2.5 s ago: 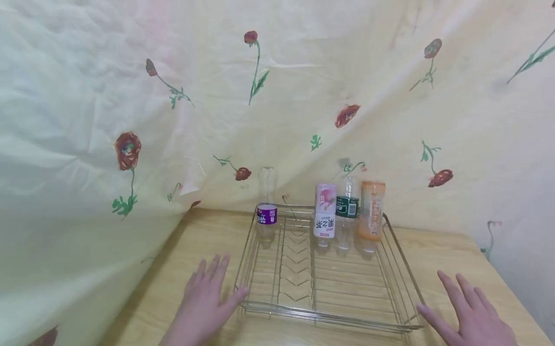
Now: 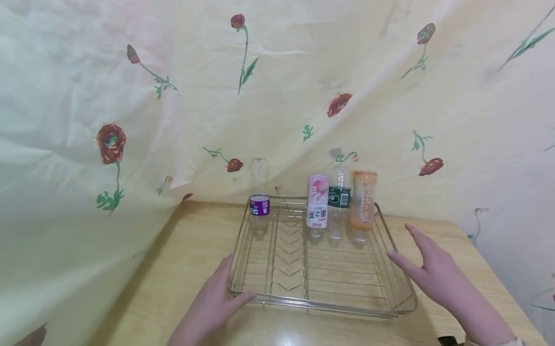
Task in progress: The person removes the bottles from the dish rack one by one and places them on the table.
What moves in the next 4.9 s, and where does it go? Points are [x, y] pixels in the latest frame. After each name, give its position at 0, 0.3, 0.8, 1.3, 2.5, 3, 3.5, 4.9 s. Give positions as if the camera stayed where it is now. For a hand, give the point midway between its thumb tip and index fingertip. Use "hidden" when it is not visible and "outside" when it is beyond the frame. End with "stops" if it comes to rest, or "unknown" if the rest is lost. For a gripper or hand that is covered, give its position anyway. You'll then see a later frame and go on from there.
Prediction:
right hand: [408, 237] [405, 230] [400, 219] [391, 213] [380, 208] [376, 209] [368, 212] [369, 211]

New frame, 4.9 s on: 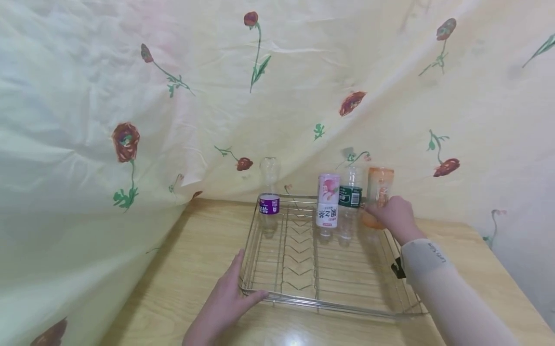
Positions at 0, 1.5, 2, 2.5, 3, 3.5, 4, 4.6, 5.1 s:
clear plastic bottle with orange label: [377, 201] [388, 195] [389, 198] [387, 202] [385, 211] [382, 218] [377, 224] [373, 232] [364, 244]
right hand: [381, 212] [393, 202] [395, 201] [394, 209] [394, 218] [391, 225] [388, 230] [386, 239] [377, 250]

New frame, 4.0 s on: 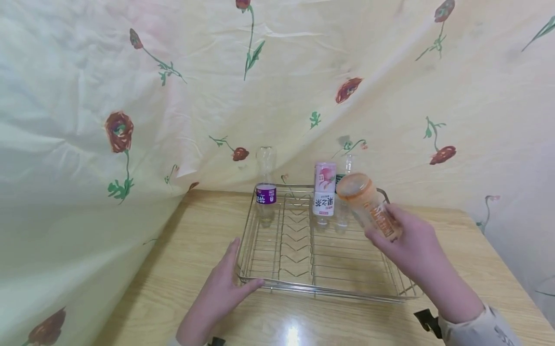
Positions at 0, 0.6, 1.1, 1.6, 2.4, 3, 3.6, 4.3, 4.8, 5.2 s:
clear plastic bottle with orange label: [373, 212] [368, 221] [360, 232] [354, 241] [344, 252] [337, 259] [334, 266] [328, 273] [323, 277] [320, 281]
left hand: [259, 257] [260, 254] [261, 255] [264, 255] [273, 258] [283, 259] [293, 263] [308, 270] [314, 275] [318, 280]
right hand: [384, 218] [381, 227] [373, 238] [369, 246] [363, 255] [356, 263] [352, 268] [348, 276] [342, 278] [337, 282]

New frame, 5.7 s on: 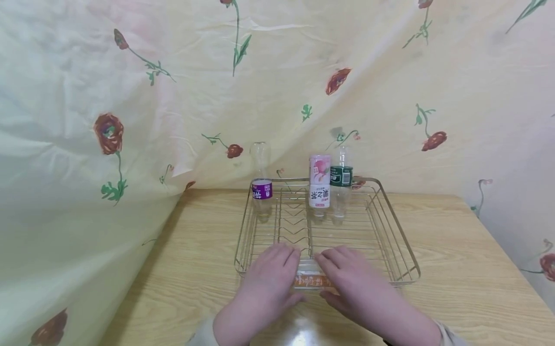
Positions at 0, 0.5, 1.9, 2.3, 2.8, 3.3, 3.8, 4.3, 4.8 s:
clear plastic bottle with orange label: [313, 274] [311, 274] [310, 267] [309, 266] [307, 266] [301, 260] [296, 257] [286, 247] [275, 242]
left hand: [310, 275] [306, 274] [297, 273] [295, 274] [294, 273] [290, 269] [288, 264] [278, 258] [270, 251]
right hand: [327, 275] [323, 275] [345, 256] [355, 254] [369, 254] [384, 255] [396, 257] [407, 259] [409, 260]

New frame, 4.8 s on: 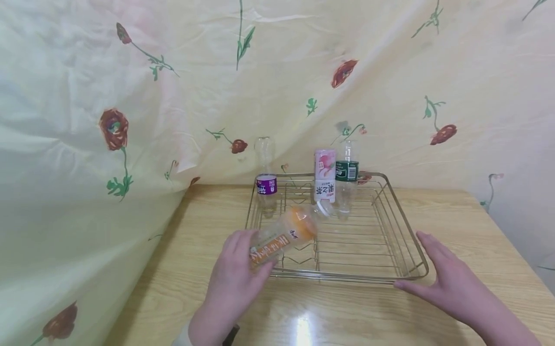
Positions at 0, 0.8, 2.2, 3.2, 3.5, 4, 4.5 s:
clear plastic bottle with orange label: [280, 238] [263, 229] [225, 220] [212, 222] stops
left hand: [275, 247] [264, 243] [231, 234] [222, 236] stops

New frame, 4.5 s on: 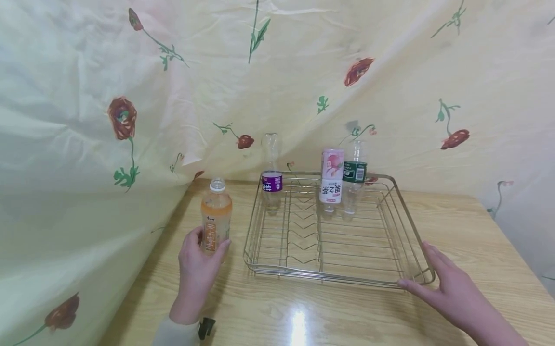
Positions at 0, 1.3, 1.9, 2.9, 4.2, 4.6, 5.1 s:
clear plastic bottle with orange label: [216, 220] [212, 228] [208, 230] [206, 234] stops
left hand: [226, 235] [224, 237] [221, 238] [221, 240] [217, 236] [216, 233] [209, 229]

